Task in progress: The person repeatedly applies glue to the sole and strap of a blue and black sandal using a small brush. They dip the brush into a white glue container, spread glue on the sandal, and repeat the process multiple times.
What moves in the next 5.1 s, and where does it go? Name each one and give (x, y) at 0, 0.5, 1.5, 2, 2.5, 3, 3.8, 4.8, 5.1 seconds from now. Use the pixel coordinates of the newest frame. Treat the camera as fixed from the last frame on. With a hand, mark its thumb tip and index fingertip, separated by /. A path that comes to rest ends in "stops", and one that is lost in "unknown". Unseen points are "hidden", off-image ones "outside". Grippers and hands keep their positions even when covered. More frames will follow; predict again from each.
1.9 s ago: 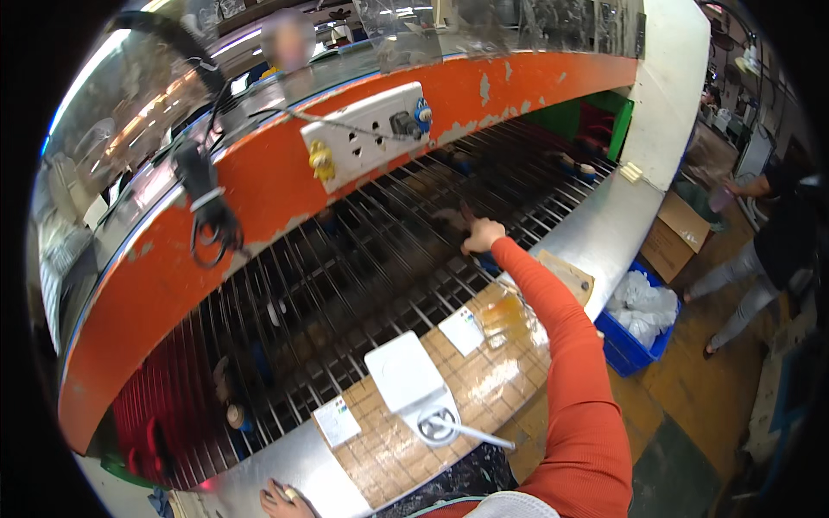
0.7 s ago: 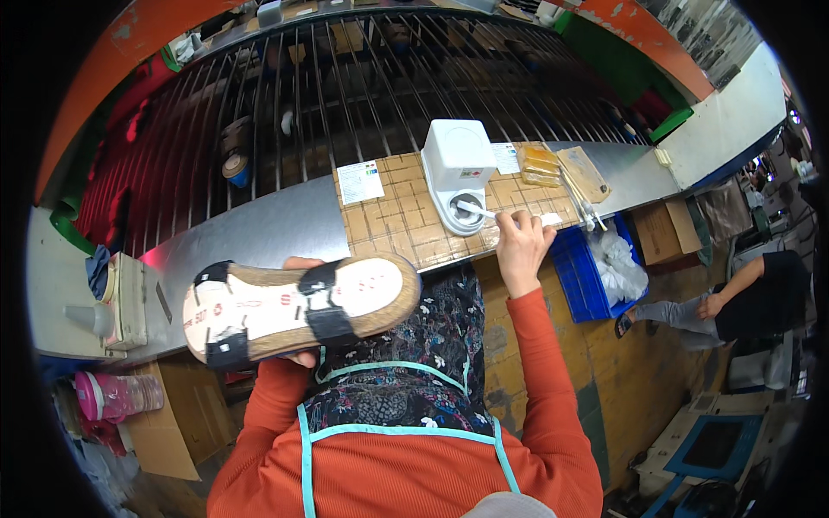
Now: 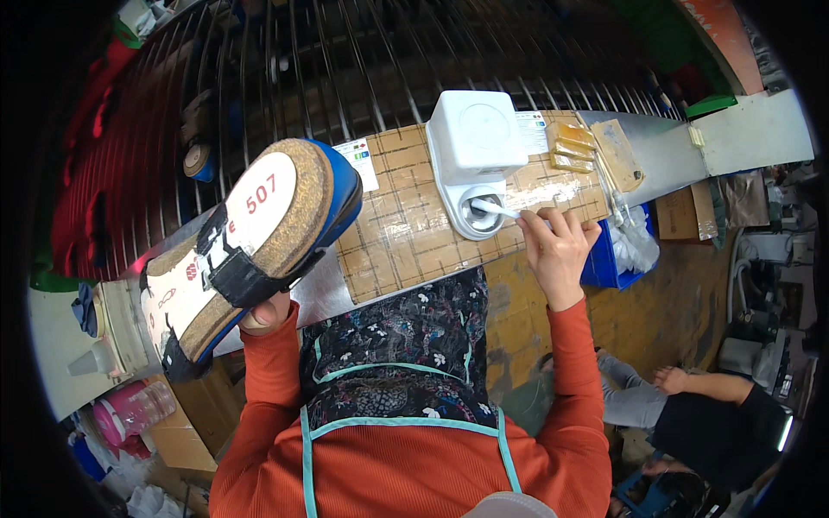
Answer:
blue and black cork-soled sandal: (249, 256) (266, 255) (358, 269) (355, 255) (348, 260) (352, 264) (359, 271) (350, 270) (345, 278)
small white glue brush: (508, 212) (508, 207) (515, 226) (411, 231) (429, 172) (439, 183) (439, 210) (422, 236) (432, 191)
left hand: (261, 314)/(219, 223) (302, 263)/(227, 190) (370, 245)/(344, 208) (341, 228)/(328, 204) (338, 239)/(328, 219) unknown
right hand: (525, 222)/(525, 217) (528, 219)/(520, 206) (522, 234)/(532, 228) (425, 249)/(425, 235) (440, 193)/(448, 172) (450, 206)/(459, 184) (461, 223)/(466, 205) (456, 239)/(453, 222) (459, 198)/(460, 178)

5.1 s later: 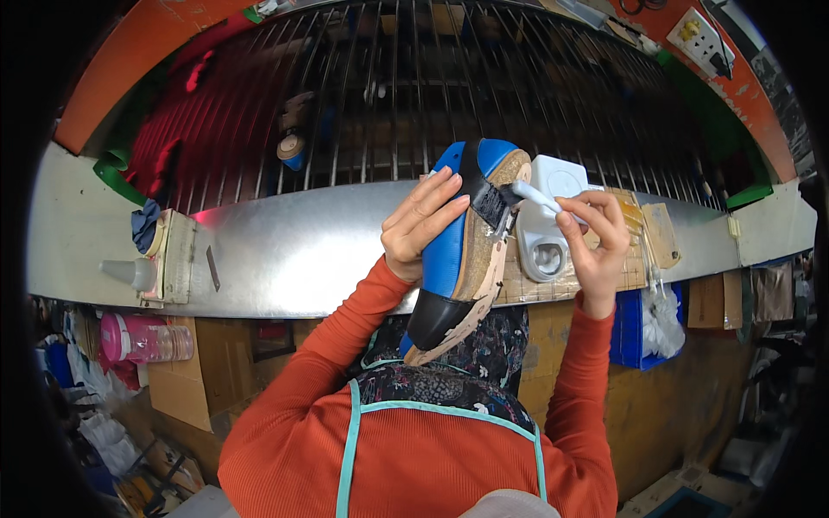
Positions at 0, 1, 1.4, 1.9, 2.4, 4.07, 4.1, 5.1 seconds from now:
blue and black cork-soled sandal: (465, 249) (444, 229) (442, 227) (447, 227) (452, 226) (446, 230) (446, 229) (433, 215)
small white glue brush: (544, 201) (498, 242) (500, 228) (503, 225) (510, 229) (510, 234) (510, 230) (498, 241)
left hand: (470, 224)/(470, 194) (442, 212)/(445, 191) (439, 209)/(447, 192) unknown
right hand: (556, 213)/(560, 199) (508, 262)/(514, 247) (513, 248)/(520, 232) (513, 247)/(524, 230) (519, 243)/(528, 226) (527, 245)/(531, 231) (527, 242)/(533, 227) (510, 251)/(513, 238)

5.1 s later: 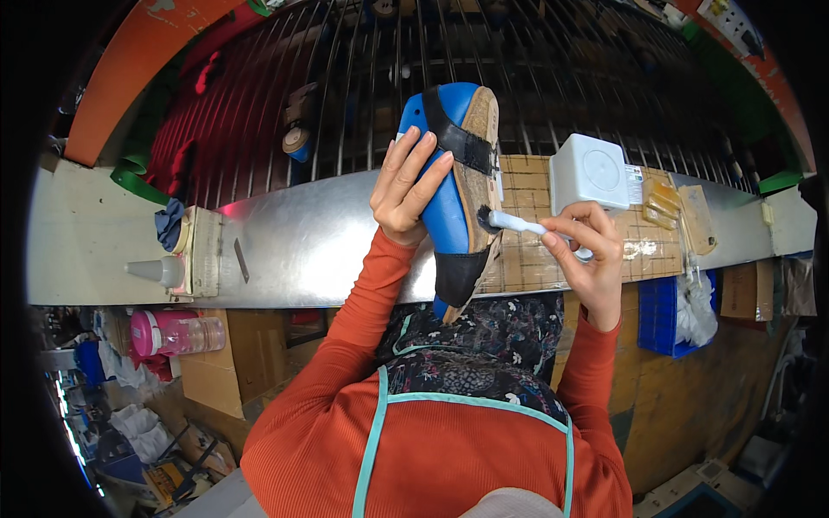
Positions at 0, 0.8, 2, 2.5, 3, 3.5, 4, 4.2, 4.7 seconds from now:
blue and black cork-soled sandal: (459, 201) (454, 199) (450, 181) (454, 174) (459, 169) (454, 167) (453, 167) (451, 166) (459, 161)
small white glue brush: (528, 227) (519, 247) (514, 230) (519, 238) (521, 248) (513, 228) (519, 232) (521, 225) (523, 222)
left hand: (451, 174)/(453, 152) (445, 171)/(436, 146) (443, 163)/(430, 138) (439, 156)/(433, 126) (445, 150)/(434, 115) (440, 154)/(428, 117) stops
right hand: (541, 237)/(544, 223) (536, 254)/(538, 236) (523, 250)/(528, 234) (526, 250)/(533, 236) (527, 259)/(535, 245) (523, 245)/(522, 232) (528, 251)/(530, 238) (529, 245)/(532, 231) (525, 240)/(530, 225)

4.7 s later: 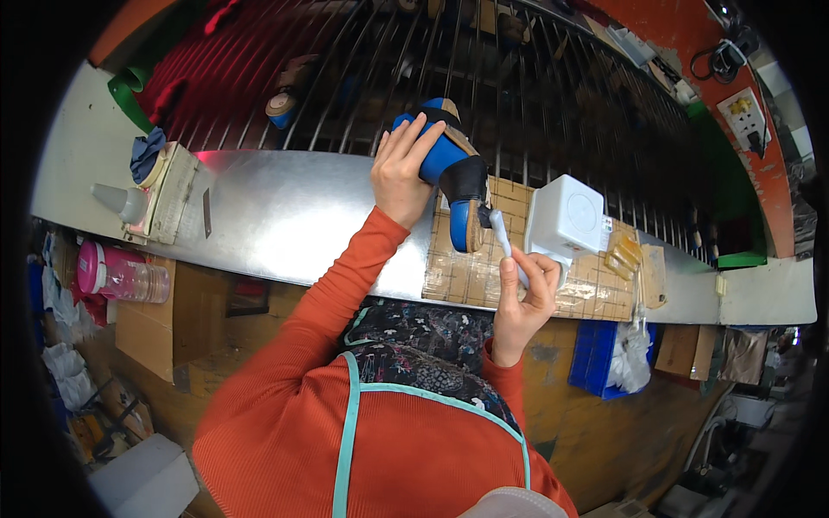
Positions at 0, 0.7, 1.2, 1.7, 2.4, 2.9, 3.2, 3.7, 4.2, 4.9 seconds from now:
blue and black cork-soled sandal: (456, 171) (494, 189) (498, 207) (490, 249) (481, 277) (470, 282) (431, 247) (384, 216) (395, 213) (479, 253)
small white glue brush: (505, 242) (542, 219) (550, 217) (541, 238) (534, 259) (515, 243) (554, 298) (556, 278) (560, 291) (522, 256)
left hand: (436, 161)/(442, 122) (475, 199)/(481, 158) (461, 262)/(484, 212) (454, 306)/(488, 271) (439, 328)/(479, 302) (437, 336)/(483, 313) (394, 282)/(453, 229) (349, 156)/(446, 190) (349, 158)/(425, 175) (470, 230)/(479, 235)
right hand: (503, 259)/(511, 246) (544, 236)/(554, 220) (555, 231)/(564, 217) (547, 248)/(553, 236) (542, 266)/(546, 248) (522, 247)/(529, 236) (553, 305)/(558, 301) (566, 289)/(566, 278) (570, 292)/(568, 298) (523, 272)/(536, 255)

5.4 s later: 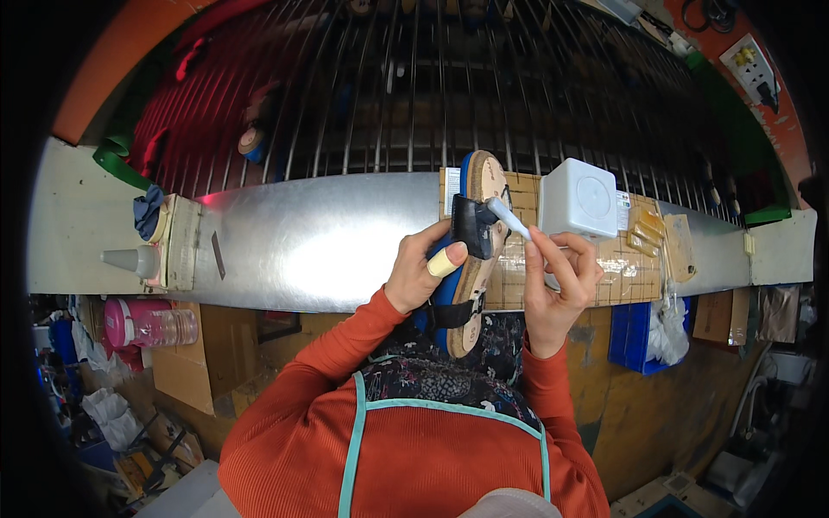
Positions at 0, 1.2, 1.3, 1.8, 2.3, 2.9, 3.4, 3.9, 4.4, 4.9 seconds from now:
blue and black cork-soled sandal: (470, 254) (469, 253) (469, 253) (469, 254) (458, 250) (456, 243) (454, 234) (457, 233) (458, 226) (431, 224)
small white glue brush: (518, 225) (522, 238) (522, 239) (523, 235) (501, 236) (504, 241) (497, 257) (498, 266) (493, 293) (485, 304)
left hand: (462, 248)/(468, 231) (459, 221)/(473, 235) (459, 217)/(475, 234) (445, 198)/(485, 211) (442, 202)/(465, 226) (445, 201)/(465, 223) (447, 191)/(464, 208) (452, 186)/(468, 206) (447, 175)/(471, 197) (406, 171)/(441, 184)
right hand: (526, 249)/(533, 228) (530, 250)/(533, 236) (531, 252)/(534, 238) (530, 249)/(533, 237) (507, 258)/(515, 240) (508, 254)/(513, 238) (507, 269)/(510, 254) (511, 272)/(510, 259) (506, 291)/(507, 276) (492, 306)/(490, 294)

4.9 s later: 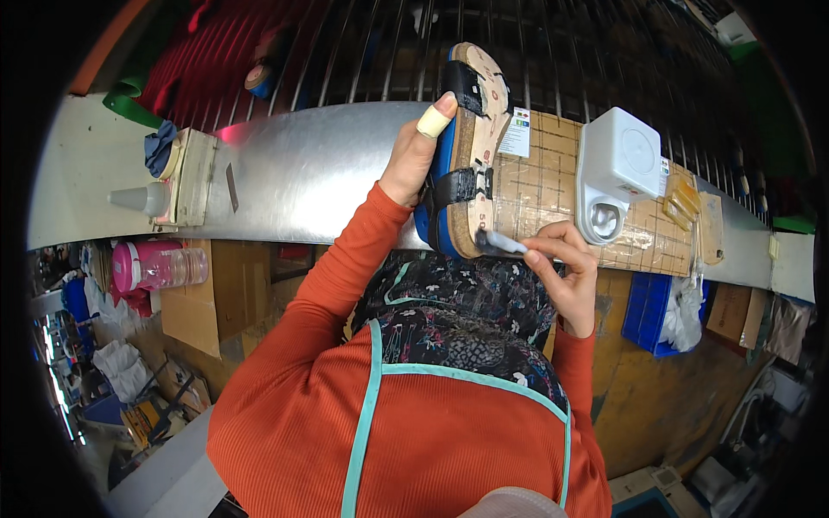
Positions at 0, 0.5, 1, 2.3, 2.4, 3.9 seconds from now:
blue and black cork-soled sandal: (465, 153) (455, 149) (460, 147) (467, 257) (468, 259) (426, 119)
small white glue brush: (517, 247) (510, 219) (514, 217) (477, 244) (480, 245) (600, 217)
left hand: (442, 92)/(478, 114) (442, 101)/(458, 121) (449, 98)/(463, 114) (481, 201)/(517, 251) (482, 201)/(520, 249) (408, 88)/(479, 92)
right hand: (524, 250)/(524, 236) (519, 235)/(523, 220) (521, 230)/(526, 213) (497, 235)/(481, 218) (504, 236)/(490, 222) (593, 239)/(593, 220)

